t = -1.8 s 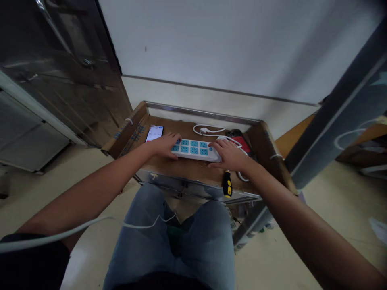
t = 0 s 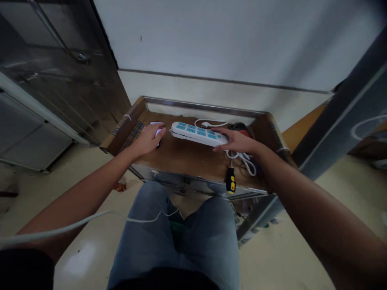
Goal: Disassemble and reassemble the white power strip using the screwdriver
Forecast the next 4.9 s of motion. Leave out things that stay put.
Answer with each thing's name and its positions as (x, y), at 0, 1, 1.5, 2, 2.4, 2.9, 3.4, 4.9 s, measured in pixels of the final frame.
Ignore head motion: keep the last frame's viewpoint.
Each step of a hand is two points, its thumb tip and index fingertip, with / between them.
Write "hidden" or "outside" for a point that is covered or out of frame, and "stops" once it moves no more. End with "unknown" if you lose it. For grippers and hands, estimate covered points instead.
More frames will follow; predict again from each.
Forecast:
white power strip front housing with blue sockets: (198, 132) (199, 125) (202, 124) (205, 123) (206, 136) (202, 140) (198, 143) (193, 142)
white power strip back cover with wiring: (198, 139) (197, 131) (199, 132) (201, 133) (206, 135) (201, 137) (198, 139) (197, 126)
left hand: (163, 131)/(165, 126) (189, 160)/(186, 150) (199, 169)/(202, 156) (187, 142)/(194, 120) (184, 137)/(201, 116) (179, 142)/(191, 127) (177, 144)/(189, 132) (189, 122)/(187, 126)

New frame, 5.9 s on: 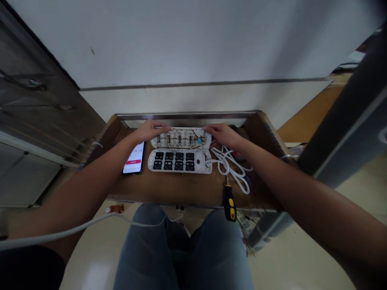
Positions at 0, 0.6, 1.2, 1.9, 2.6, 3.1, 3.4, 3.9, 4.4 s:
right hand: (200, 131)/(201, 135) (201, 135)/(202, 129) (199, 138)/(200, 129) (201, 137)/(202, 126) (201, 149)/(203, 144) stops

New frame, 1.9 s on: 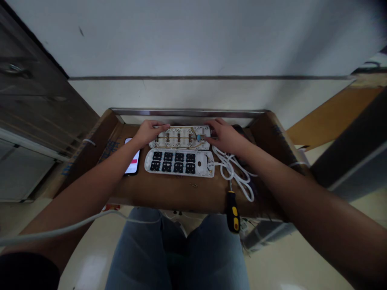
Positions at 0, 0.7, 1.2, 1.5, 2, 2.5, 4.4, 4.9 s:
black and yellow screwdriver: (232, 206) (232, 206) (232, 206) (232, 206) (232, 206) (232, 206) (313, 133) (258, 114)
left hand: (171, 126)/(167, 130) (171, 126)/(167, 130) (170, 126)/(166, 131) (170, 126)/(166, 130) (170, 126)/(165, 131) (169, 126)/(165, 131) outside unknown
right hand: (203, 137)/(204, 125) (203, 150)/(205, 145) (202, 151)/(205, 145) (202, 152)/(205, 146) (203, 150)/(205, 146) (202, 150)/(205, 146) (342, 117)/(310, 124) (268, 92)/(255, 102)

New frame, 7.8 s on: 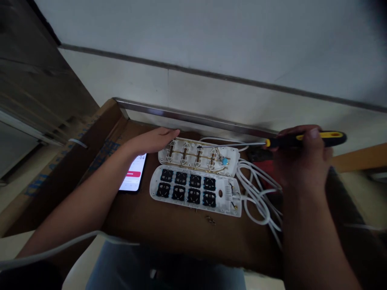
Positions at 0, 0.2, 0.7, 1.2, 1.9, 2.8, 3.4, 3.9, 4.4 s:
black and yellow screwdriver: (289, 141) (291, 143) (279, 143) (271, 145) (248, 149) (241, 169) (258, 162) (266, 159) (270, 155)
right hand: (307, 130)/(293, 137) (308, 131)/(293, 138) (291, 136)/(281, 138) (274, 145)/(272, 141) (243, 159)/(248, 143) (240, 182)/(237, 166) (261, 163)/(256, 156) (263, 153)/(266, 150) (269, 151)/(271, 149)

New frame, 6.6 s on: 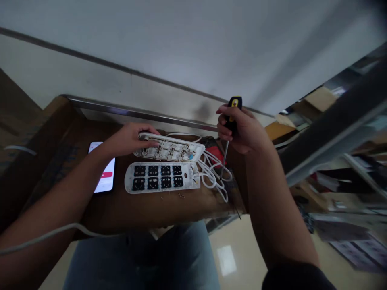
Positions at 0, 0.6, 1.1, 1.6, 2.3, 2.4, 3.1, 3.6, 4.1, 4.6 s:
white power strip back cover with wiring: (169, 149) (169, 149) (167, 151) (168, 155) (165, 167) (165, 167) (165, 173) (169, 176) (169, 179) (172, 178)
black and yellow screwdriver: (231, 123) (210, 150) (211, 152) (211, 158) (210, 175) (210, 175) (209, 184) (211, 189) (209, 191) (209, 180)
left hand: (161, 145)/(160, 138) (160, 151)/(159, 139) (155, 154)/(159, 142) (156, 157)/(160, 146) (154, 181)/(161, 158) (153, 184)/(161, 159) (150, 196)/(164, 162) (152, 202)/(165, 165) (149, 203)/(162, 169) (151, 202)/(160, 168)
right hand: (220, 109)/(219, 114) (196, 156)/(202, 152) (202, 156)/(204, 154) (203, 163)/(202, 156) (199, 177)/(201, 170) (199, 179)/(201, 172) (201, 187)/(199, 178) (201, 192)/(201, 181) (199, 194)/(198, 185) (200, 189)/(192, 162)

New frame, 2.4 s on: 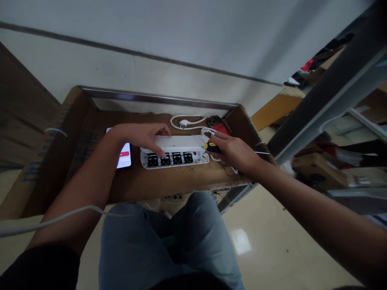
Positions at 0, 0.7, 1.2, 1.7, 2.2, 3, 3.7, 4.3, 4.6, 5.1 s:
white power strip back cover with wiring: (174, 143) (175, 151) (178, 153) (179, 155) (181, 154) (180, 149) (181, 152) stops
black and yellow screwdriver: (218, 147) (217, 157) (219, 162) (217, 163) (217, 153) (216, 150) (216, 153) (214, 152) stops
left hand: (165, 156)/(170, 138) (164, 168)/(172, 140) (166, 173)/(174, 143) (164, 175)/(172, 146) (165, 174)/(170, 145) (166, 165)/(166, 139) (168, 169)/(166, 143) stops
right hand: (207, 152)/(209, 147) (210, 161)/(207, 153) (210, 165)/(210, 156) (209, 167)/(207, 159) (209, 162)/(199, 139) (207, 160)/(196, 135) (207, 164)/(197, 140) stops

